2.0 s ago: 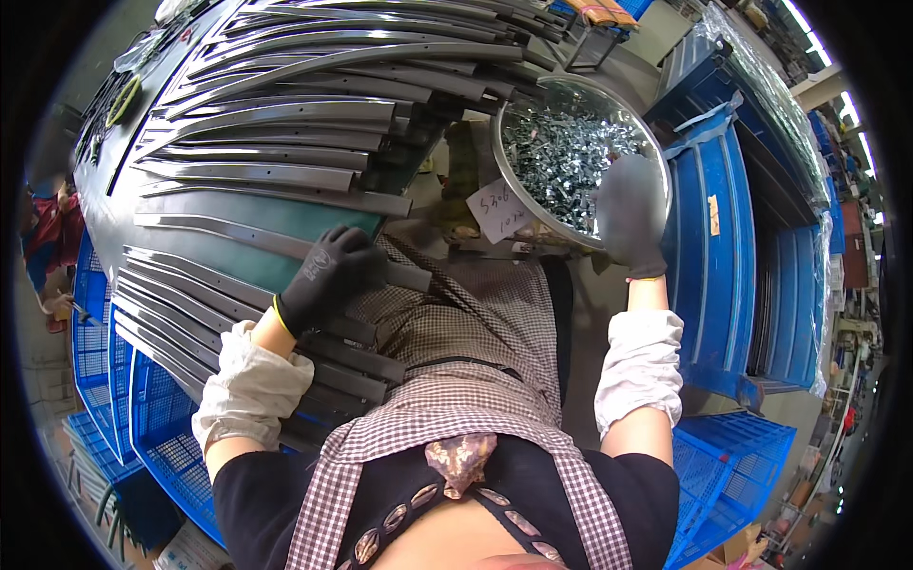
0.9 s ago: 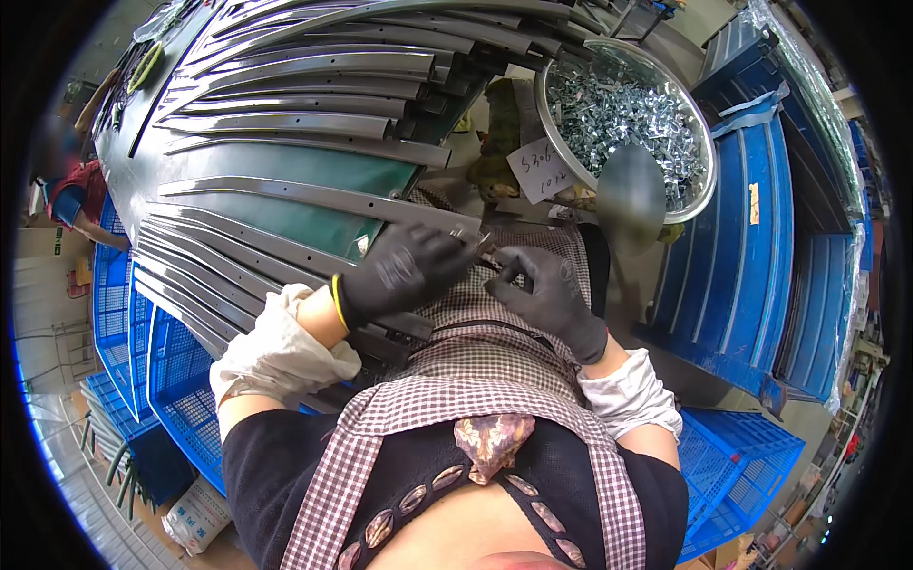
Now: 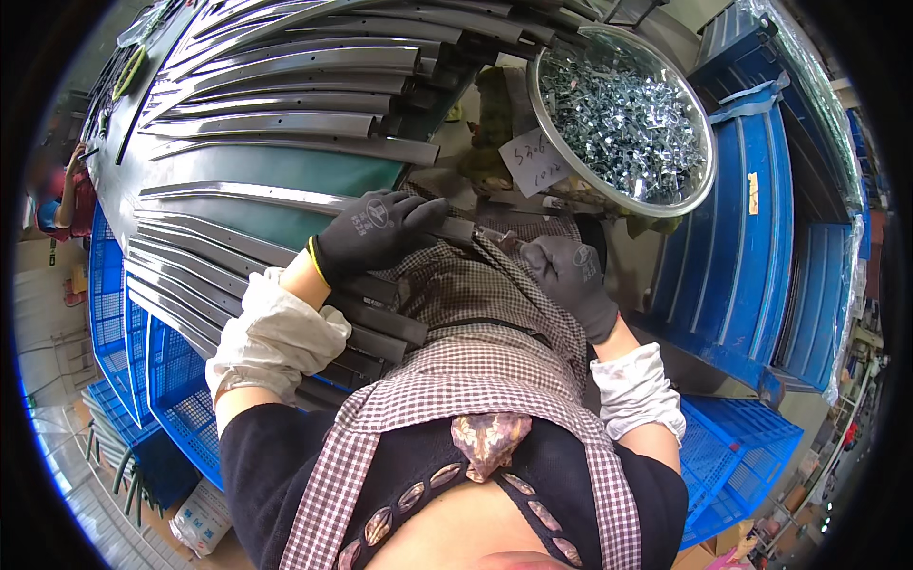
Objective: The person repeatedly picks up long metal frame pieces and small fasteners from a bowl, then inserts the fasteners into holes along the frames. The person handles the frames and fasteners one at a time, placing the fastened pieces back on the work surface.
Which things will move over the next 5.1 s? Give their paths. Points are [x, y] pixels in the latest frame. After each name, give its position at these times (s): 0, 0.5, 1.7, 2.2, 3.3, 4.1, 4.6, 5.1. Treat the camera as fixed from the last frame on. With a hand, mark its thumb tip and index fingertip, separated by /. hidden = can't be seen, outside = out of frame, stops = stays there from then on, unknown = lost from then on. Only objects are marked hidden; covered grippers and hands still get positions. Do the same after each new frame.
long curved grey metal frame piece: [297, 197] [293, 197] [253, 244] stops
long curved grey metal frame piece: [260, 124] [260, 124] [244, 126] [293, 198] [278, 197] [278, 197] [296, 190] [296, 198]
long curved grey metal frame piece: [268, 103] [268, 103] [251, 114] [274, 193] [265, 167] stops
small metal insertion tool: [502, 241] [487, 244] [635, 143] [651, 150] [536, 184] [483, 197] [515, 209] [480, 248]
small silver fastener clip: hidden hidden hidden hidden [527, 202] [518, 220] [513, 231] [492, 263]
left hand: [426, 242]/[444, 203] [426, 240]/[442, 210] [325, 149]/[328, 110] [417, 214]/[423, 186] [517, 221]/[518, 200] [475, 199]/[482, 211] [433, 236]/[450, 202] [433, 247]/[449, 211]
right hand: [523, 250]/[538, 257] [495, 251]/[519, 256] [641, 165]/[649, 162] [636, 157]/[627, 162] [535, 216]/[533, 203] [488, 233]/[510, 195] [526, 242]/[516, 226] [501, 265]/[500, 232]

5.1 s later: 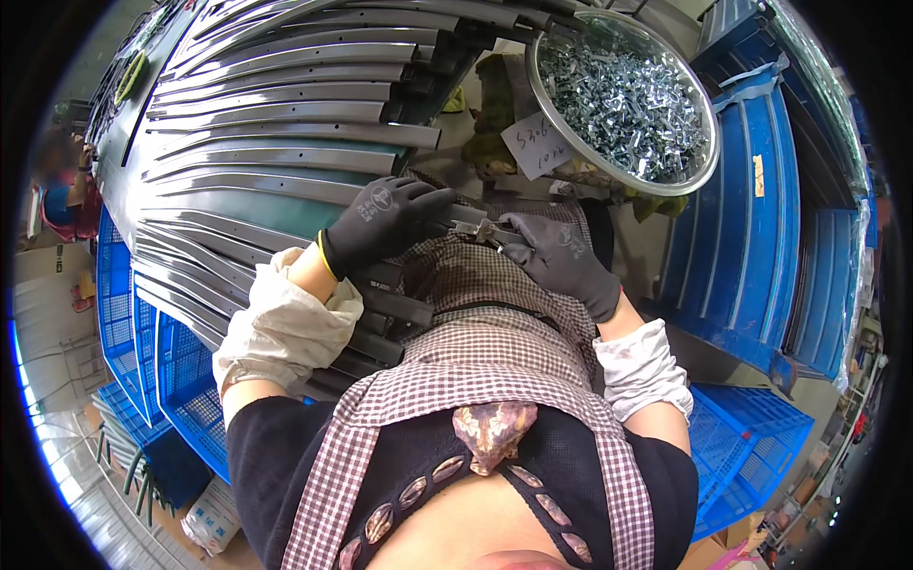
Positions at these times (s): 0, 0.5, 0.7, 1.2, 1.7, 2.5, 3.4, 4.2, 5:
long curved grey metal frame piece: [300, 185] [301, 188] [300, 188] [305, 188] [302, 190] [262, 233] stops
long curved grey metal frame piece: [268, 157] [268, 157] [268, 157] [268, 157] [268, 157] [268, 157] [290, 178] [313, 183] [307, 182]
small metal insertion tool: [485, 231] [488, 239] [465, 233] [515, 230] [500, 235] [605, 108] [610, 111] [471, 243] [467, 204]
small silver fastener clip: hidden hidden hidden hidden hidden hidden hidden [477, 290] [483, 232]
left hand: [437, 230]/[452, 194] [438, 235]/[455, 198] [437, 240]/[457, 203] [440, 233]/[452, 198] [437, 236]/[448, 204] [373, 323]/[389, 285] [416, 212]/[423, 181] [433, 301]/[474, 261] [432, 226]/[446, 193]
right hand: [506, 247]/[505, 215] [507, 255]/[507, 215] [488, 243]/[487, 219] [537, 240]/[542, 238] [518, 246]/[526, 244] [602, 132]/[610, 107] [598, 131]/[594, 137] [485, 300]/[474, 253] [486, 231]/[488, 213]

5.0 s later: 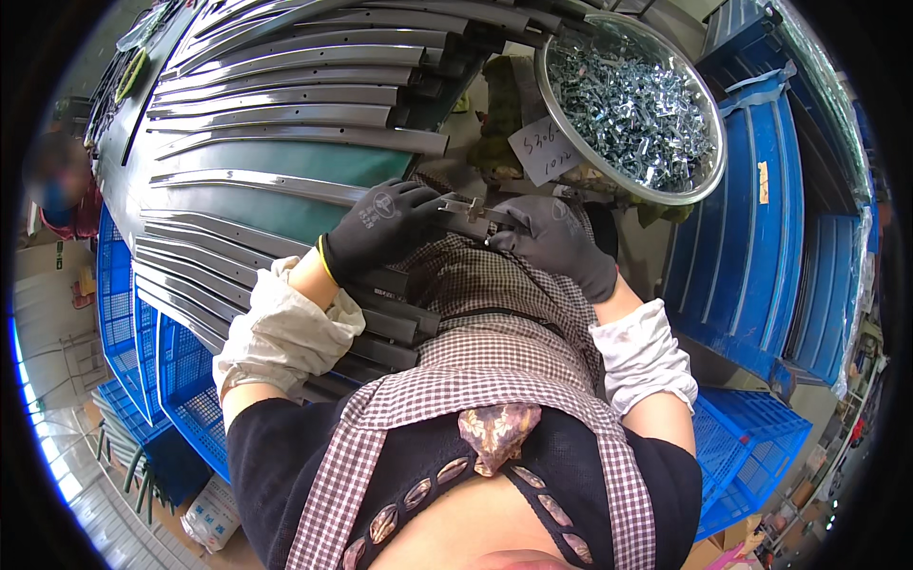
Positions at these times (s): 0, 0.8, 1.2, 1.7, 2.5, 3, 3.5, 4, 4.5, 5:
long curved grey metal frame piece: [311, 188] [310, 189] [304, 196] [279, 227] stops
long curved grey metal frame piece: [300, 134] [300, 134] [300, 134] [300, 134] [288, 134] [327, 173] [327, 173] [327, 173] [324, 170] [316, 182]
small metal insertion tool: [474, 211] [512, 237] [522, 239] [612, 113] [619, 111] [483, 274] [482, 253] [488, 250] [496, 218] [504, 194]
small silver fastener clip: hidden hidden hidden hidden hidden hidden [488, 305] [492, 298] [496, 243] hidden
left hand: [438, 233]/[453, 200] [439, 233]/[455, 199] [431, 239]/[445, 210] [335, 218]/[334, 203] [394, 170]/[404, 128] [465, 275]/[489, 222] [451, 306]/[477, 293] [458, 286]/[486, 277] [438, 225]/[462, 187] [439, 221]/[460, 185]
right hand: [492, 239]/[494, 220] [524, 244]/[543, 250] [543, 240]/[555, 235] [608, 129]/[621, 120] [604, 129]/[610, 137] [498, 295]/[516, 276] [489, 313]/[487, 252] [497, 303]/[498, 249] [505, 247]/[505, 212] [517, 214]/[522, 211]

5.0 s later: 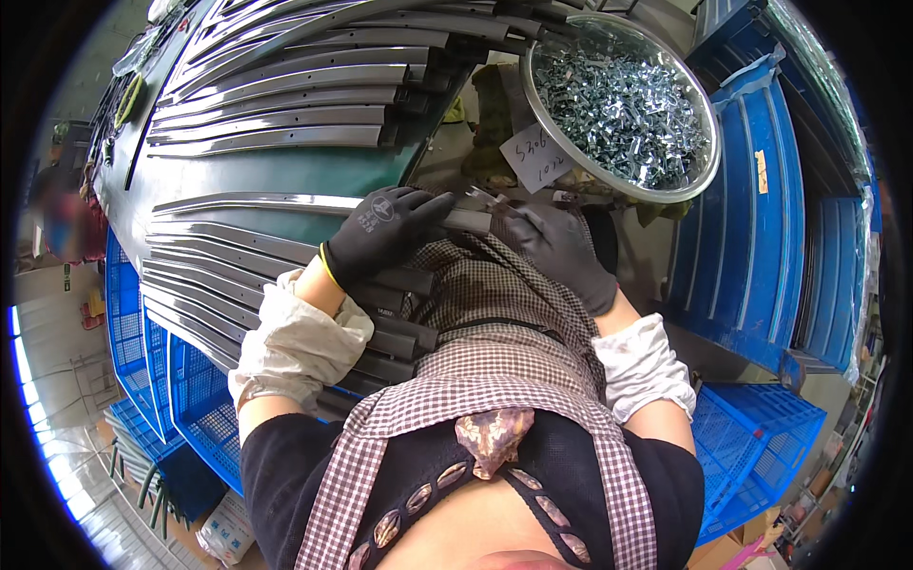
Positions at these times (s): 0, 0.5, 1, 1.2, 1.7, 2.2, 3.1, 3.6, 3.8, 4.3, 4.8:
long curved grey metal frame piece: [311, 204] [312, 205] [302, 233] [283, 270] hidden hidden hidden hidden hidden hidden hidden
long curved grey metal frame piece: [264, 137] [264, 137] [264, 137] [264, 137] [250, 143] [300, 178] [314, 187] [313, 195] [311, 197] stops
small metal insertion tool: [496, 204] [513, 240] [586, 185] [602, 136] hidden hidden [485, 233] [499, 202] [499, 212] [482, 215] [518, 241]
small silver fastener clip: hidden hidden hidden hidden hidden hidden [486, 269] [503, 236] [506, 237] hidden hidden
left hand: [434, 235]/[452, 198] [435, 236]/[452, 200] [427, 269]/[446, 233] [405, 324]/[423, 287] [333, 161]/[332, 129] [408, 192]/[405, 175] [447, 277]/[471, 252] [433, 214]/[448, 181] [435, 227]/[453, 198] [440, 240]/[458, 209] [440, 236]/[456, 205]
right hand: [510, 223]/[515, 219] [524, 244]/[543, 249] [593, 202]/[603, 191] [608, 154]/[614, 140] [609, 131]/[611, 118] [622, 137]/[621, 132] [484, 284]/[479, 256] [506, 242]/[506, 212] [516, 237]/[506, 214] [493, 237]/[494, 230] [539, 247]/[552, 253]

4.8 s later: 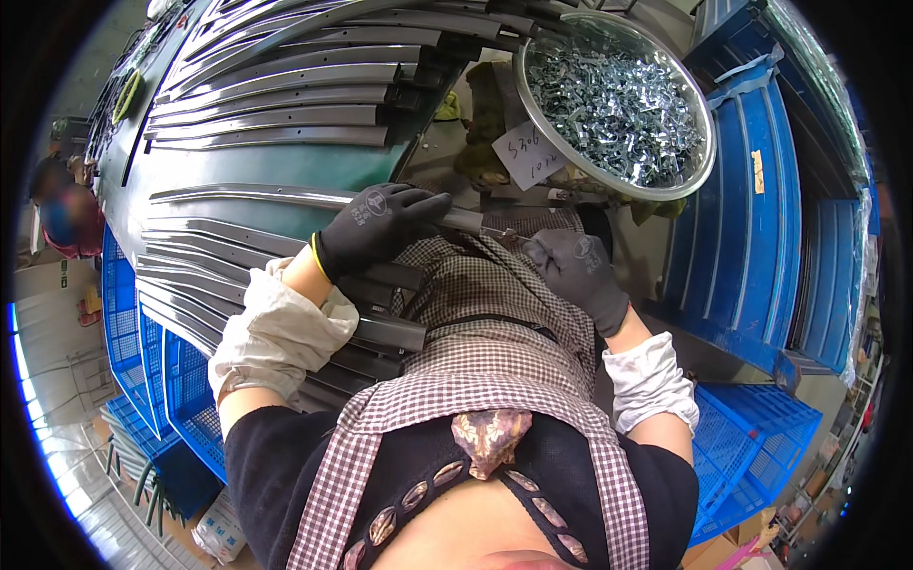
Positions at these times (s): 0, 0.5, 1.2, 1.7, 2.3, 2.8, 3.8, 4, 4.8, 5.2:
long curved grey metal frame piece: [307, 198] [306, 201] [259, 242] [267, 242] stops
long curved grey metal frame piece: [265, 137] [265, 137] [265, 137] [256, 140] [284, 177] [312, 192] [326, 175] [326, 175] [321, 190] [319, 184]
small metal insertion tool: [509, 238] [516, 242] [562, 107] [637, 100] [592, 178] [531, 225] [494, 232] [501, 231] [530, 227] [536, 228]
small silver fastener clip: hidden hidden hidden hidden [561, 198] [508, 250] [489, 283] [489, 266] [509, 264] [516, 265]
left hand: [431, 233]/[448, 202] [431, 241]/[455, 207] [371, 304]/[382, 284] [336, 157]/[334, 112] [381, 196]/[387, 161] [440, 214]/[440, 197] [456, 277]/[478, 254] [459, 263]/[482, 233] [433, 211]/[448, 181] [427, 205]/[443, 172]
right hand: [530, 244]/[544, 250] [534, 244]/[546, 240] [581, 122]/[574, 106] [620, 117]/[618, 117] [581, 202]/[573, 200] [529, 260]/[520, 256] [494, 277]/[483, 256] [493, 278]/[488, 258] [516, 276]/[508, 255] [524, 274]/[514, 254]

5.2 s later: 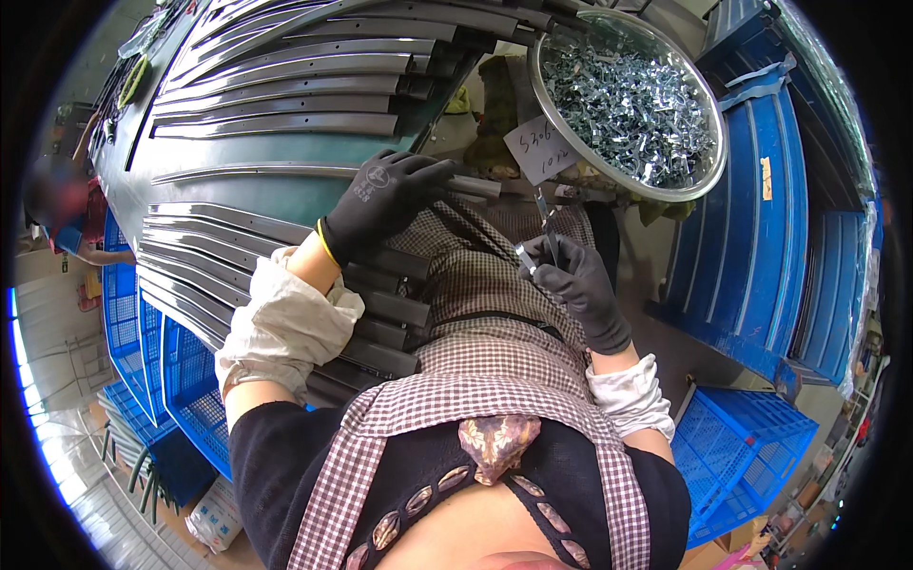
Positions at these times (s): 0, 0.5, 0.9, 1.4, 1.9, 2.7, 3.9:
long curved grey metal frame piece: [325, 171] [295, 171] [282, 176] [135, 35] [159, 32] hidden hidden
long curved grey metal frame piece: [271, 124] [271, 124] [271, 124] [271, 124] [271, 124] [297, 154] [301, 182]
small metal insertion tool: [546, 222] [563, 213] [543, 202] [550, 200] [545, 208] [535, 212] [491, 238]
small silver fastener clip: [525, 259] [543, 250] [521, 234] [529, 228] [526, 242] [517, 251] [480, 270]
left hand: [435, 196]/[453, 163] [359, 189]/[369, 153] [272, 182]/[273, 171] [117, 69]/[107, 55] [311, 54]/[298, 25] [362, 168]/[360, 140] [445, 291]/[470, 251]
right hand: [532, 269]/[522, 248] [546, 262]/[539, 247] [530, 247]/[519, 231] [533, 241]/[527, 227] [527, 253]/[523, 243] [523, 261]/[514, 243] [488, 287]/[482, 267]

